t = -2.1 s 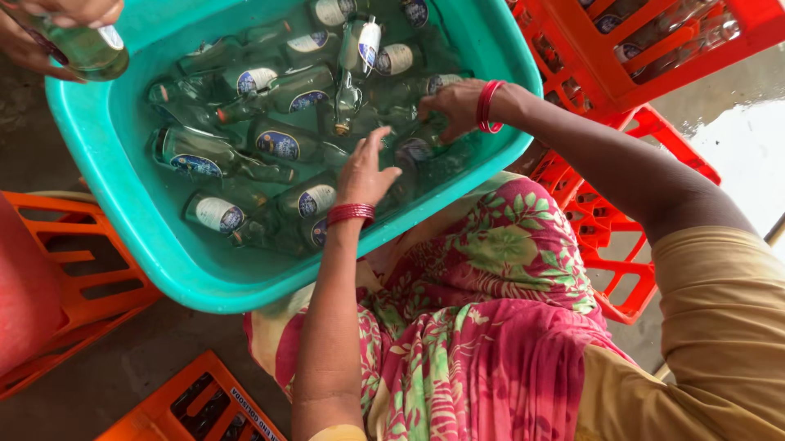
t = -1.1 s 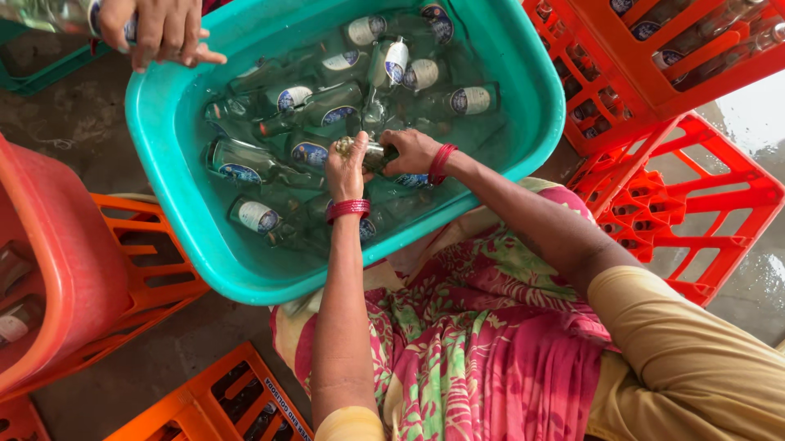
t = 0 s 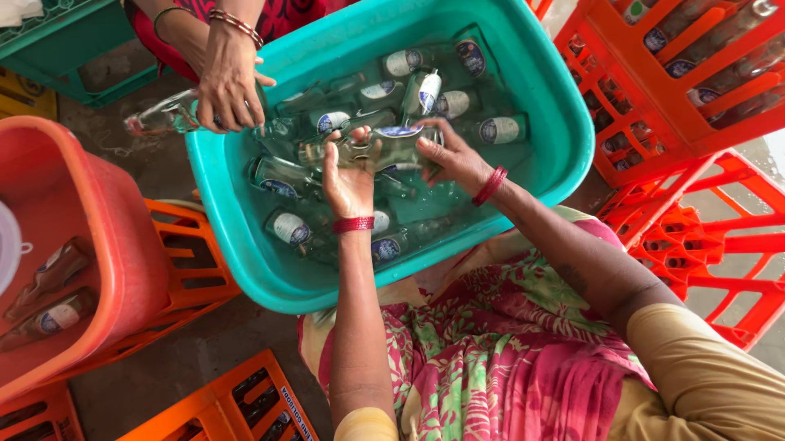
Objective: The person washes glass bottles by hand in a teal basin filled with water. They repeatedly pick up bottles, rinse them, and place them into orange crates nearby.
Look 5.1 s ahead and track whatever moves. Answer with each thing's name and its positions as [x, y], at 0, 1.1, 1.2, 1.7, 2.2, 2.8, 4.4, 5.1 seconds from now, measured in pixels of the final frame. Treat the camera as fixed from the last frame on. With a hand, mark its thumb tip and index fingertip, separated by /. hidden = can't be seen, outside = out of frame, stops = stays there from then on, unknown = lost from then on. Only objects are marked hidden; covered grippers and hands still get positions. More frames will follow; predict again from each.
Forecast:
clear glass bottle with blue and white label: [378, 148] [388, 125] [392, 123] [397, 122] [394, 132] [417, 115] [427, 99] [410, 115]
left hand: [327, 149]/[335, 136] [329, 151]/[334, 139] [336, 149]/[341, 138] [347, 148]/[336, 124] [358, 155]/[332, 126] [378, 147]/[354, 116] [394, 121]/[357, 96] [365, 149]/[339, 118]
right hand: [419, 144]/[415, 125] [423, 136]/[429, 65] [425, 136]/[434, 58] [431, 139]/[443, 61] [447, 109]/[437, 107] [467, 74]/[459, 63] [480, 75]/[478, 63] [468, 93]/[466, 78]

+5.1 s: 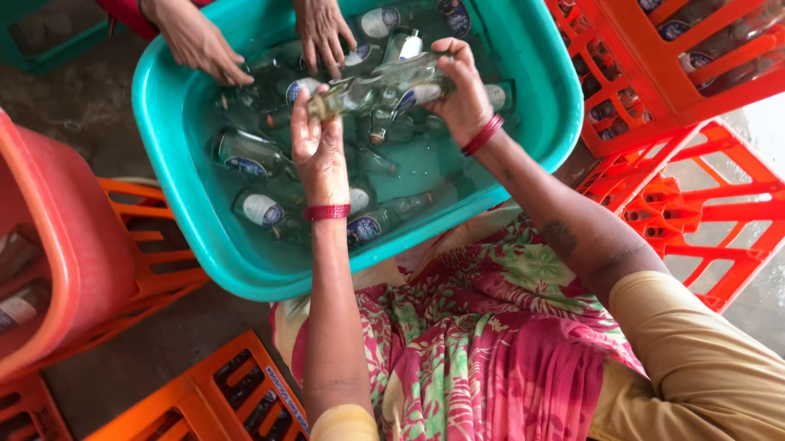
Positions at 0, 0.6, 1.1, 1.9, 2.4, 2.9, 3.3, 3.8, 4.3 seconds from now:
clear glass bottle with blue and white label: [383, 86] [383, 83] [387, 83] [367, 99] [377, 83] [386, 83] [394, 81] [394, 85] [428, 150]
left hand: [336, 125]/[306, 91] [336, 128]/[305, 101] [341, 129]/[308, 101] [331, 127]/[296, 88] [340, 133]/[302, 105] [349, 135]/[310, 107] [356, 136]/[324, 106] [324, 130]/[321, 112] [392, 178]/[391, 151]
right hand: [443, 60]/[440, 42] [441, 60]/[435, 30] [444, 54]/[440, 22] [415, 72]/[416, 56] [425, 61]/[436, 19] [430, 66]/[440, 17] [433, 68]/[443, 17] [425, 98]/[426, 36] [476, 167]/[447, 128]

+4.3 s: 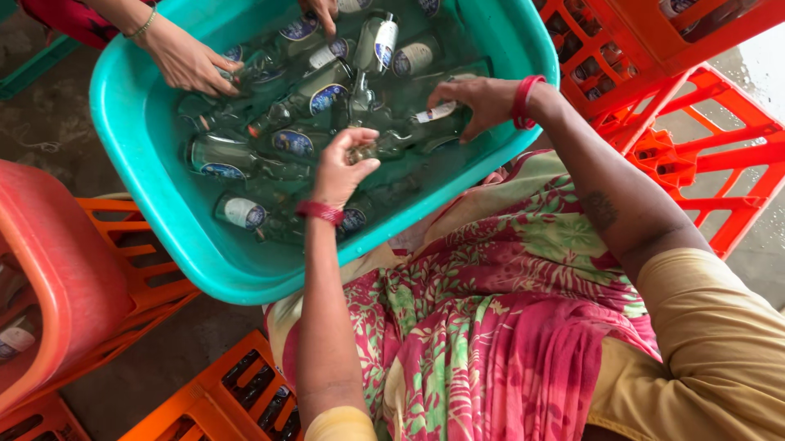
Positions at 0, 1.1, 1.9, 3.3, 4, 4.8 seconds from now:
clear glass bottle with blue and white label: [411, 130] [415, 154] [414, 153] [414, 153] [399, 150] [366, 78]
left hand: [377, 163]/[372, 135] [366, 177]/[376, 153] [366, 173]/[373, 149] [368, 177]/[373, 151] [362, 180]/[362, 151] [303, 111]/[287, 86]
right hand: [462, 142]/[427, 105] [467, 152]/[440, 132] [466, 153]/[439, 135] [464, 152]/[441, 136] [447, 164]/[422, 133] [418, 66]/[410, 24]

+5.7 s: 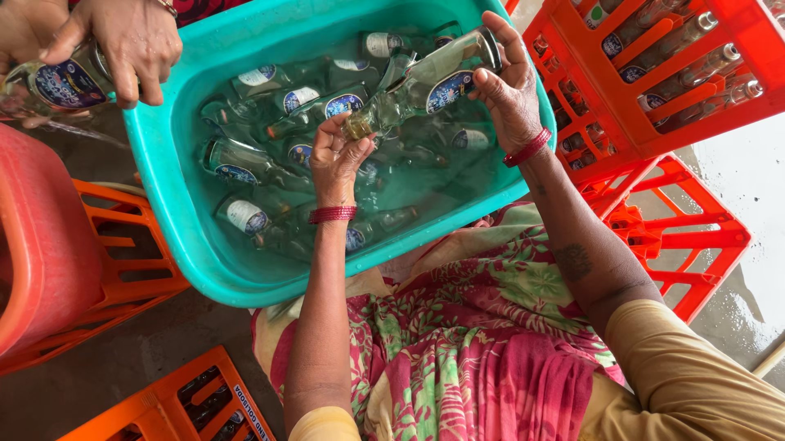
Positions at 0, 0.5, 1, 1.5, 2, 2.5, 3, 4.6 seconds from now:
clear glass bottle with blue and white label: [424, 85] [427, 82] [430, 82] [429, 81] [430, 81] [425, 85] [350, 130] outside
left hand: [366, 141]/[347, 116] [374, 142]/[352, 116] [375, 141]/[352, 116] [375, 143]/[353, 118] [377, 143]/[357, 118] [355, 133]/[350, 118] [302, 122]/[277, 84] outside
right hand: [478, 77]/[490, 16] [481, 74]/[496, 11] [482, 77]/[497, 9] [481, 81]/[497, 10] [480, 81]/[496, 9] [480, 55]/[478, 34] [423, 113]/[390, 153] [376, 163]/[369, 145]

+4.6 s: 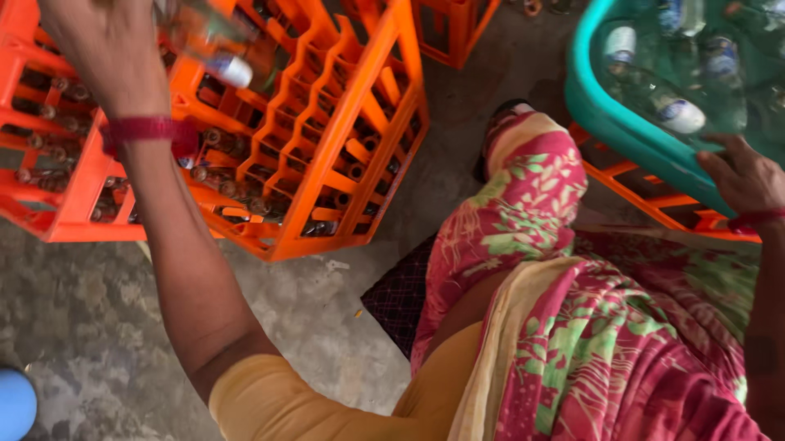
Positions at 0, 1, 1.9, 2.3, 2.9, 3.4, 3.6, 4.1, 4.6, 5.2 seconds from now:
clear glass bottle with blue and white label: outside outside outside [726, 119] outside outside outside outside outside outside
left hand: [126, 8]/outside [335, 73]/[317, 49] [706, 159]/[694, 144] [737, 102]/[719, 111] [727, 44]/[763, 44] [733, 56]/[754, 48] [749, 58]/[765, 39] [739, 55]/[743, 67] outside outside
right hand: [701, 154]/[715, 137] [777, 188]/outside [780, 140]/outside [751, 123]/[754, 111] outside outside outside outside outside outside

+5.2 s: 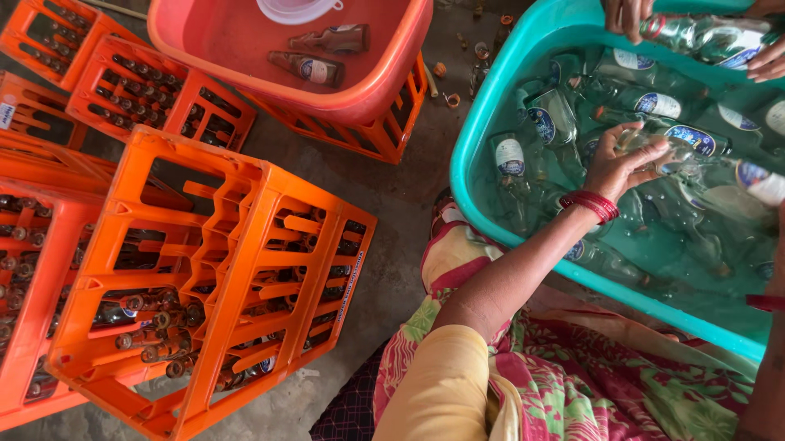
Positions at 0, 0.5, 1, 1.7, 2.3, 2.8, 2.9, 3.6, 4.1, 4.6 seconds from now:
clear glass bottle with blue and white label: [711, 175] [709, 182] [692, 195] [658, 180] [668, 182] [690, 179] [699, 183] [738, 195] [664, 183] [709, 199]
left hand: [673, 132]/[650, 109] [682, 139]/[653, 119] [650, 146]/[648, 129] [604, 146]/[621, 143] [591, 141]/[618, 145] [610, 144]/[632, 147] [607, 142]/[632, 144] [629, 169]/[649, 132] [632, 143]/[643, 115] [649, 155]/[654, 135]

